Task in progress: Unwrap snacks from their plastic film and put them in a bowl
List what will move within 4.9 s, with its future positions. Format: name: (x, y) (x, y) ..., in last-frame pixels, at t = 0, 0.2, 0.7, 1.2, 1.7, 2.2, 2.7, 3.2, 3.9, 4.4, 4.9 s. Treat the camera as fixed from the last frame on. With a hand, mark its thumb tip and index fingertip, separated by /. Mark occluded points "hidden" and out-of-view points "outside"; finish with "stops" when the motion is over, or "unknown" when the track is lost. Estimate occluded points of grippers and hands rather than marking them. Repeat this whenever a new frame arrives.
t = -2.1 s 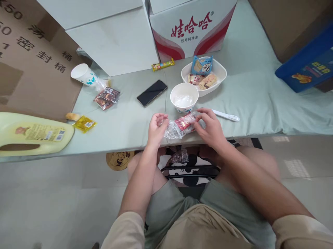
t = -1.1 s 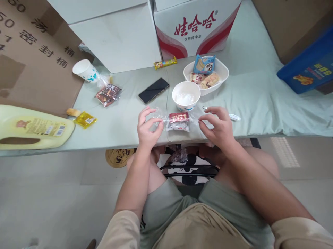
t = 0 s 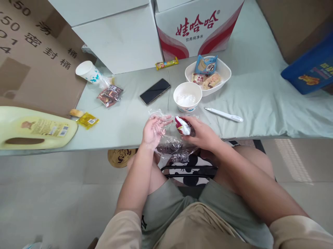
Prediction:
red and white snack packet: (184, 127) (185, 124) (222, 84) (198, 74) stops
clear plastic film: (171, 137) (173, 137) (173, 136) (170, 137) (176, 132) (176, 137) (179, 144) (179, 139) (183, 132) (177, 131) (180, 132)
left hand: (160, 118)/(158, 120) (153, 118)/(151, 119) (153, 119)/(152, 119) (155, 125)/(153, 121) (149, 124)/(152, 116) (154, 127)/(151, 120) (158, 125)/(153, 123) (146, 114)/(144, 118) (154, 127)/(147, 117) (150, 124)/(146, 118) (151, 127)/(148, 122)
right hand: (184, 135)/(179, 118) (189, 129)/(184, 117) (225, 80)/(219, 82) (184, 137)/(180, 134) (197, 117)/(197, 111) (202, 108)/(203, 121) (202, 117)/(204, 129) (200, 119)/(201, 111) (216, 109)/(221, 101) (206, 127)/(203, 117) (212, 120)/(209, 116)

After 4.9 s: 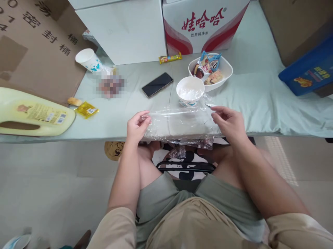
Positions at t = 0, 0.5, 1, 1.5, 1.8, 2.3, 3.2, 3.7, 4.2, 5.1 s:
clear plastic film: (181, 124) (179, 127) (178, 130) (178, 144) (182, 129) (180, 124) (178, 129) (175, 126) (180, 121) (182, 122)
left hand: (152, 118)/(150, 113) (144, 112)/(145, 119) (155, 118)/(148, 111) (169, 123)/(168, 118) (153, 108)/(161, 106) (175, 119)/(171, 118) (171, 116)/(167, 118) (169, 123)/(159, 104) (172, 116)/(170, 114) (174, 123)/(172, 112)
right hand: (212, 114)/(209, 110) (211, 111)/(211, 115) (204, 120)/(206, 107) (180, 137)/(185, 137) (189, 120)/(193, 124) (191, 122)/(186, 119) (190, 132)/(181, 130) (186, 123)/(188, 120) (188, 119)/(189, 117) (191, 119)/(193, 111)

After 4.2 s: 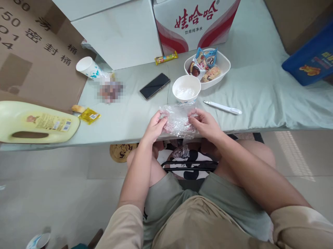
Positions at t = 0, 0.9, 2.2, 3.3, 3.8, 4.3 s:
clear plastic film: (178, 121) (180, 122) (176, 121) (177, 122) (166, 87) (174, 89)
left hand: (170, 117)/(168, 115) (172, 124)/(170, 113) (172, 122)/(168, 115) (182, 124)/(175, 113) (164, 93)/(157, 92) (190, 95)/(193, 89)
right hand: (186, 119)/(187, 117) (188, 118)/(191, 110) (185, 121)/(186, 119) (177, 125)/(178, 116) (181, 110)/(181, 114) (182, 110)/(181, 113)

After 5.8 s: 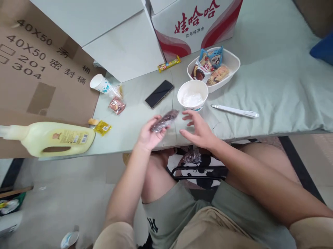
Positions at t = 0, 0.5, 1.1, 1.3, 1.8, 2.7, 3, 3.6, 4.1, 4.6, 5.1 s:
dark brown snack packet: (164, 121) (178, 118) (181, 122) (184, 123) (181, 121) (186, 129) (184, 128) (186, 131) (184, 122) (183, 124) (182, 125)
clear plastic film: (164, 121) (178, 116) (180, 121) (184, 122) (181, 119) (181, 126) (179, 125) (181, 127) (181, 121) (181, 125) (181, 129)
white utility knife: (236, 111) (236, 111) (209, 123) (198, 128) (211, 122) (226, 115) stops
left hand: (156, 117)/(157, 117) (176, 123)/(170, 114) (180, 130)/(176, 115) (182, 131)/(179, 116) (179, 128)/(175, 115) (166, 115)/(167, 119) (165, 116)/(164, 117) (174, 121)/(165, 116) (155, 122)/(149, 122) (165, 124)/(166, 124) (170, 142)/(168, 147)
right hand: (181, 131)/(179, 117) (198, 114)/(197, 113) (211, 125)/(204, 122) (198, 128)/(192, 123) (211, 122)/(205, 121) (193, 132)/(187, 120) (194, 131)/(190, 131) (194, 131)/(187, 125) (221, 113)/(215, 110) (205, 122)/(202, 122) (201, 133)/(201, 133)

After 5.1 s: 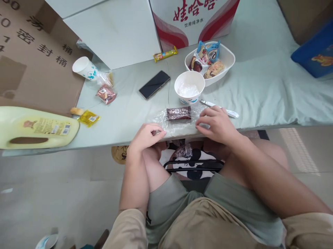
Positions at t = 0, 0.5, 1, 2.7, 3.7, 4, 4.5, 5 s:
dark brown snack packet: (178, 113) (178, 113) (179, 117) (216, 63) stops
clear plastic film: (177, 120) (174, 128) (172, 126) (170, 125) (174, 127) (176, 123) (177, 125) (178, 124)
left hand: (166, 133)/(163, 138) (159, 123)/(155, 114) (155, 105)/(153, 111) (152, 110)/(150, 111) (162, 111)/(161, 111) (154, 111)/(150, 104) (169, 119)/(168, 116) (161, 123)/(165, 112)
right hand: (197, 125)/(196, 125) (199, 125)/(196, 123) (191, 124)/(186, 125) (220, 78)/(221, 74) (188, 128)/(181, 126) (193, 125)/(186, 115) (199, 128)/(186, 111) (194, 129)/(187, 113)

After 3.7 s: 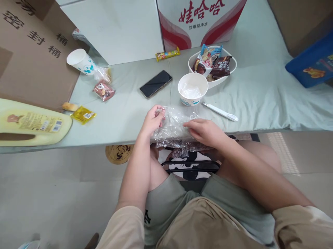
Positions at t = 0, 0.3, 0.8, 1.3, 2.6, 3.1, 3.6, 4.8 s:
clear plastic film: (175, 127) (177, 124) (179, 125) (179, 125) (180, 127) (181, 127) (179, 124) (181, 114)
left hand: (164, 110)/(163, 111) (156, 111)/(152, 103) (171, 119)/(171, 116) (161, 123)/(166, 112) (170, 122)/(170, 110) (168, 116)/(167, 119) (157, 110)/(151, 104) (147, 100)/(149, 107)
right hand: (190, 129)/(182, 127) (194, 126)/(187, 116) (199, 129)/(188, 112) (195, 130)/(189, 113) (193, 128)/(190, 113) (201, 119)/(201, 121) (201, 120)/(202, 117) (211, 103)/(208, 99)

